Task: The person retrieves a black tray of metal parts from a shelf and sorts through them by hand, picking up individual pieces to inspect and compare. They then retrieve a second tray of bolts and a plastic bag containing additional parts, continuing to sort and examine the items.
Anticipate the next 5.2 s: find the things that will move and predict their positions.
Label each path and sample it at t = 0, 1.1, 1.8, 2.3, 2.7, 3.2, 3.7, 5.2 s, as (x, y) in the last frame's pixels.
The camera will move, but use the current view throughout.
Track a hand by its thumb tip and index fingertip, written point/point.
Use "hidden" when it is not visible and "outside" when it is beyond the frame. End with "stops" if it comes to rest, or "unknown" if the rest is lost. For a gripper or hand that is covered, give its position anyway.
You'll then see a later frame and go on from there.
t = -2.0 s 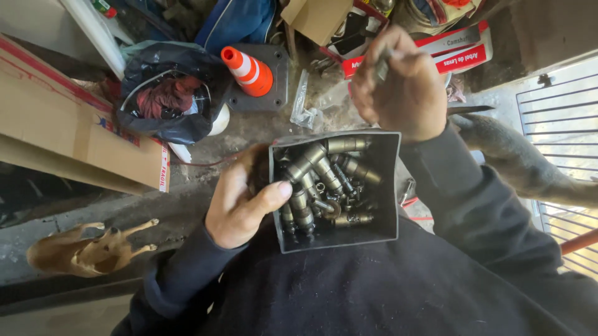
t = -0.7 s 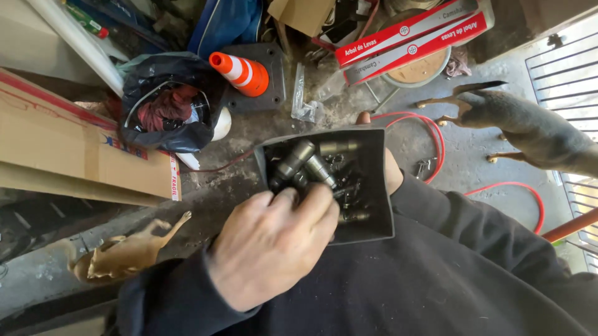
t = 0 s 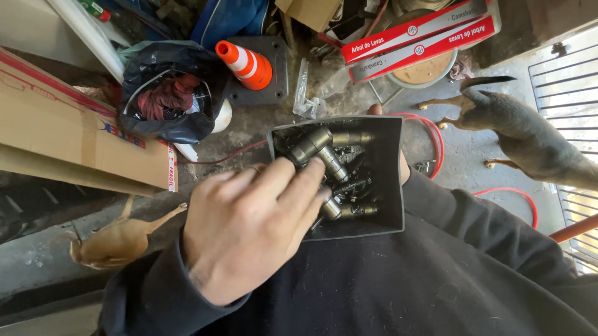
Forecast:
left hand: (326, 200)/(320, 168) (343, 244)/(338, 223) (322, 217)/(322, 197) (343, 169)/(340, 138) (297, 227)/(289, 175) (304, 228)/(290, 167) (304, 165)/(293, 146) (299, 214)/(289, 178)
right hand: (379, 110)/(332, 134) (387, 116)/(340, 135) (382, 113)/(334, 135) (384, 114)/(339, 130) (390, 112)/(334, 135) (390, 113)/(330, 140) stops

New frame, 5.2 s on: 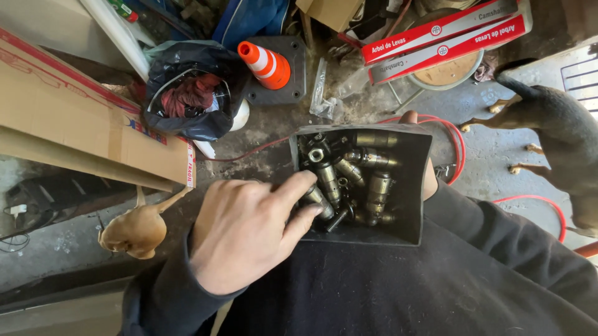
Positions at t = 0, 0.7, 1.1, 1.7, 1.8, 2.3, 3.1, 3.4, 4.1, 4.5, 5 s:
black tray of cylindrical valve lifters: (360, 185) (353, 181) (353, 182) (346, 180) (347, 180) (351, 179) (365, 183) (365, 185) (359, 186) (354, 187) (347, 185)
left hand: (318, 213)/(308, 177) (375, 234)/(395, 207) (331, 218)/(321, 192) (378, 206)/(394, 173) (379, 206)/(387, 174) (374, 209)/(368, 176) (389, 170)/(371, 174) (387, 173)/(375, 185) (399, 188)/(390, 196) (394, 185)/(391, 177) (353, 203)/(347, 183)
right hand: (417, 116)/(352, 137) (407, 113)/(350, 129) (408, 113)/(351, 132) (397, 117)/(351, 129) (400, 116)/(353, 128) (402, 119)/(359, 129) (405, 113)/(374, 132) (395, 142)/(382, 135) (398, 129)/(370, 141) (402, 132)/(367, 147) (401, 122)/(350, 140)

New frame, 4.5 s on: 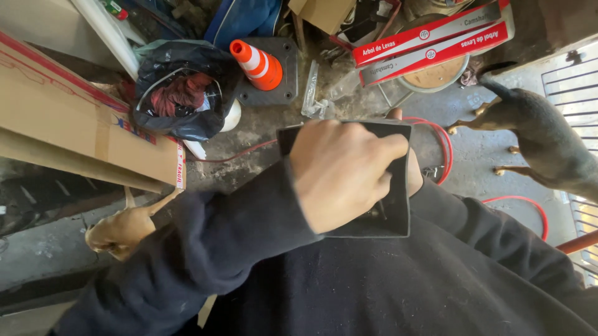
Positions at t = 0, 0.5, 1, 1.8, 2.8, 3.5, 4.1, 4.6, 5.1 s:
black tray of cylindrical valve lifters: (349, 179) (341, 177) stops
metal cylinder with flat shiny end: hidden (299, 175) (284, 169) (262, 164) hidden hidden hidden (272, 174) (275, 174)
long dark bolt: hidden (356, 171) (342, 168) (320, 164) (327, 146) (318, 157) (321, 163) (318, 142) (319, 142)
left hand: (389, 171)/(386, 163) (349, 185)/(344, 166) (335, 175)/(324, 169) (308, 169)/(308, 173) (315, 156)/(312, 140) (307, 172)/(301, 154) (315, 173)/(308, 166) (306, 153)/(302, 144) (310, 155)/(304, 143)
right hand: (395, 125)/(361, 139) (394, 114)/(344, 132) (394, 110)/(329, 129) (391, 114)/(326, 132) (387, 114)/(333, 130) stops

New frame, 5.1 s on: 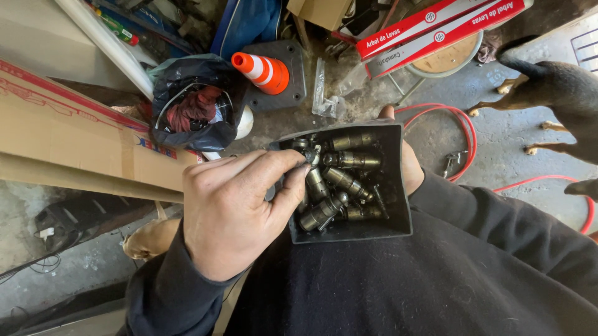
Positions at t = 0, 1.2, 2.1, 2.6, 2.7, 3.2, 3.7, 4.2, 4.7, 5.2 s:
black tray of cylindrical valve lifters: (346, 182) (343, 179) (348, 179) (353, 177) (353, 177) (351, 176) (346, 175) (347, 175) (356, 177) (335, 155)
long dark bolt: (311, 158) hidden hidden (356, 177) (356, 175) (345, 168) hidden hidden hidden hidden
left hand: (304, 171)/(296, 160) (331, 221)/(307, 214) (320, 235)/(330, 222) (351, 187)/(350, 165) (348, 185)/(346, 160) (327, 183)/(333, 160) (354, 211)/(373, 190) (329, 210)/(342, 186) (240, 174)/(258, 149) (266, 159)/(243, 115)
right hand: (391, 111)/(336, 136) (391, 110)/(338, 132) (394, 110)/(340, 133) (394, 109)/(350, 126) (394, 111)/(352, 127) (392, 108)/(341, 129) (387, 112)/(347, 126) (394, 107)/(341, 125) (388, 125)/(351, 137) (368, 99)/(339, 119)

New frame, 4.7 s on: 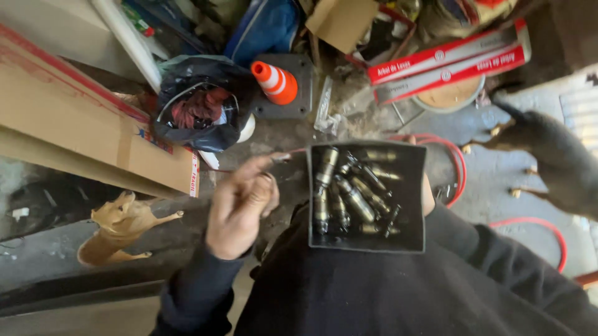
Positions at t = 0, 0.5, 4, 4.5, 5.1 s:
black tray of cylindrical valve lifters: (366, 197) (354, 173) hidden hidden (193, 76)
dark gray tray of bolts: hidden hidden (247, 7) outside outside
left hand: (269, 180)/(284, 158) (294, 169)/(274, 123) unknown
right hand: (404, 151)/(365, 158) (387, 124)/(355, 139) (260, 21)/(261, 24) (253, 14)/(256, 15) (277, 2)/(282, 1)

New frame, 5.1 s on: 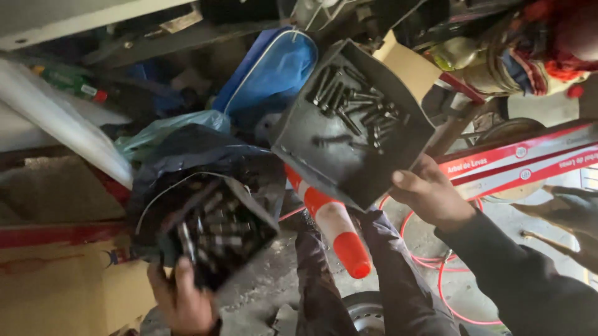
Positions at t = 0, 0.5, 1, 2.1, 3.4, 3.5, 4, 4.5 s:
black tray of cylindrical valve lifters: (217, 233) (225, 74) (235, 19) outside hidden hidden hidden hidden
dark gray tray of bolts: (353, 125) (401, 158) (398, 171) (407, 164) outside outside outside outside
left hand: (184, 261)/(163, 251) (203, 99)/(189, 92) (206, 25)/(211, 37) outside/(218, 4) unknown
right hand: (396, 173)/(391, 157) (458, 206)/(440, 178) (463, 216)/(434, 191) (456, 205)/(442, 201) outside outside outside outside

